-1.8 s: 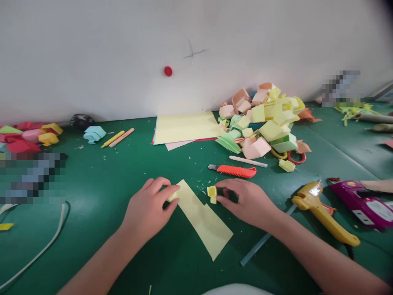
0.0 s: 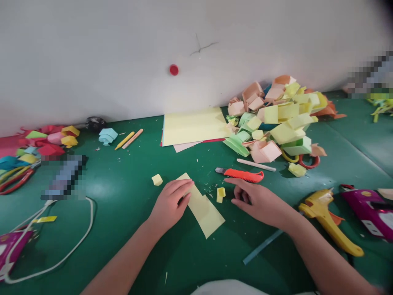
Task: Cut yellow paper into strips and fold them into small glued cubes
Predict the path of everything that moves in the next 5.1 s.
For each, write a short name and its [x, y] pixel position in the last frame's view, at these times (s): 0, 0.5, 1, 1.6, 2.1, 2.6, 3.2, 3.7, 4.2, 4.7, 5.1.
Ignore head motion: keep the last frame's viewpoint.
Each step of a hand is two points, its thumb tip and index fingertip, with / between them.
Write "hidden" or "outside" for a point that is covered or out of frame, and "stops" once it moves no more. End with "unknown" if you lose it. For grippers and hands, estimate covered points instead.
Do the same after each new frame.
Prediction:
notched yellow paper strip: [200, 205] [194, 211] stops
left hand: [189, 194]/[196, 185] [184, 209]/[192, 202] [178, 210]/[187, 205] [179, 210]/[186, 210] [175, 212]/[185, 209] [174, 210]/[182, 213] [173, 211]/[185, 211] stops
right hand: [236, 201]/[226, 182] [212, 253]/[198, 227] [206, 259]/[196, 222] [207, 256]/[197, 222] [209, 254]/[198, 223] [209, 254]/[198, 223] [211, 254]/[199, 223] [212, 251]/[199, 223] stops

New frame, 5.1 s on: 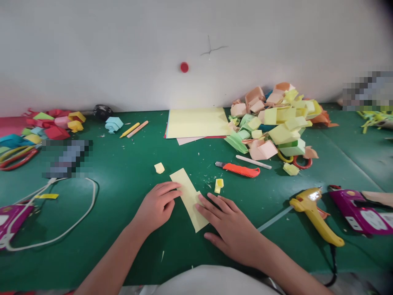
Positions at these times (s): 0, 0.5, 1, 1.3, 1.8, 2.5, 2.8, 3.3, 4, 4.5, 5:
notched yellow paper strip: [190, 199] [190, 199] [190, 199] [190, 199] [190, 199] [190, 199] [190, 200] [191, 203] [188, 214] [191, 219] [197, 188]
left hand: [170, 195]/[183, 196] [169, 196]/[180, 199] [169, 198]/[179, 200] [166, 196]/[176, 193] [172, 198]/[182, 196] [181, 198]/[190, 192] [180, 196]/[187, 194] [180, 196]/[187, 196] [172, 212]/[176, 213] [172, 214]/[177, 219] [204, 186]/[206, 174]
right hand: [208, 232]/[196, 208] [208, 231]/[195, 207] [209, 232]/[196, 207] [209, 232]/[197, 209] [209, 232]/[197, 209] [208, 231]/[195, 207] [209, 229]/[195, 205] [210, 230]/[195, 206] [211, 229]/[192, 210] [208, 232]/[190, 213] [203, 216]/[192, 185]

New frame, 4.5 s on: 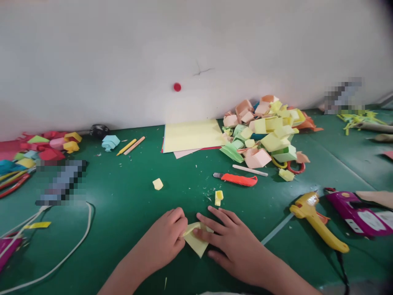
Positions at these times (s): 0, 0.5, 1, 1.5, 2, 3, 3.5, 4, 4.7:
small open yellow paper cube with flap: [219, 197] [219, 197] [219, 197] [219, 197] [219, 197] [219, 197] [219, 197] [219, 197] [236, 200]
notched yellow paper strip: [194, 237] [198, 204] hidden hidden hidden hidden hidden hidden hidden
yellow hot glue gun: [314, 218] [314, 218] [314, 218] [314, 218] [314, 218] [303, 213] [310, 213] [320, 213] [324, 220]
large yellow paper sheet: [192, 136] [192, 136] [192, 136] [192, 136] [192, 136] [192, 134] [192, 133] [179, 195] [174, 199]
left hand: [175, 233]/[180, 239] [205, 201]/[206, 188] [180, 164]/[183, 184] [184, 169]/[183, 176] [219, 185]/[204, 178] [183, 149]/[182, 145] [174, 141]/[174, 144] [201, 232]/[207, 232] [176, 233]/[184, 214]
right hand: [213, 250]/[193, 231] [207, 233]/[193, 201] [214, 218]/[197, 202] [208, 226]/[194, 219] [219, 210]/[212, 189] [299, 214]/[301, 195] unknown

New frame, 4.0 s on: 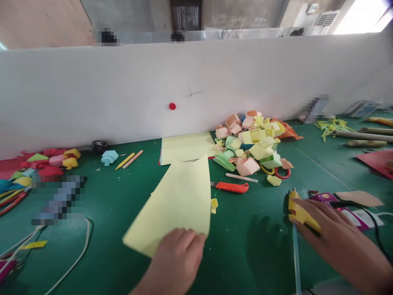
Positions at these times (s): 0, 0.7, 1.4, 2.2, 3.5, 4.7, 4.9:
small open yellow paper cube with flap: [214, 205] [230, 207] [265, 202] stops
large yellow paper sheet: [177, 205] [172, 209] [206, 217] [198, 222] [214, 209] [195, 216] [198, 216]
left hand: [198, 240]/[204, 239] [175, 244]/[182, 224] [186, 229]/[194, 211] outside/[203, 260] [165, 204]/[171, 204] [165, 236]/[160, 249] [165, 235]/[169, 220]
right hand: [294, 218]/[289, 203] [230, 207]/[219, 195] [254, 197]/[247, 184] [239, 274]/[214, 243] [261, 219]/[253, 217] [246, 215]/[244, 216] [243, 213]/[242, 215]

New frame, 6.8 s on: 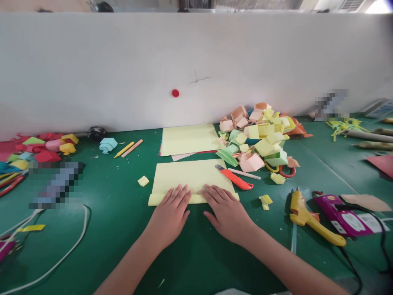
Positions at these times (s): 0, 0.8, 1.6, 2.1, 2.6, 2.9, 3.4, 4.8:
large yellow paper sheet: [192, 181] [192, 183] [192, 183] [192, 184] [191, 184] [192, 184] [192, 184] [196, 191]
left hand: [188, 210]/[194, 193] [194, 223]/[195, 199] [195, 224]/[195, 199] [197, 227]/[197, 200] [177, 228]/[171, 198] [167, 229]/[162, 201] [156, 224]/[157, 204] [160, 219]/[170, 205]
right hand: [207, 211]/[200, 193] [205, 226]/[199, 201] [204, 225]/[199, 201] [203, 227]/[199, 201] [215, 222]/[211, 194] [222, 220]/[220, 192] [224, 219]/[222, 192] [239, 179]/[233, 168]

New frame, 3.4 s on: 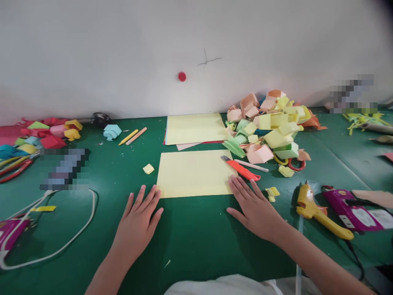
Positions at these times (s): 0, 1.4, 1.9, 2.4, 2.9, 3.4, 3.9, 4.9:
large yellow paper sheet: [196, 173] [201, 180] [200, 180] [200, 180] [200, 180] [198, 183] [176, 175] [213, 187]
orange utility knife: [241, 170] [238, 165] [233, 167] [189, 196] [237, 188] [237, 188] [237, 185] [234, 196]
left hand: [161, 210]/[162, 191] [165, 205]/[174, 192] [166, 206]/[174, 188] [166, 209]/[172, 186] [163, 207]/[172, 188] [200, 229]/[211, 213] [155, 203]/[160, 188] [184, 210]/[192, 192]
right hand: [228, 208]/[228, 181] [245, 170]/[240, 159] [236, 171]/[229, 164] [195, 199]/[185, 193] [239, 188]/[231, 185] [240, 188]/[232, 184] [242, 190]/[233, 182] [242, 198]/[235, 194]

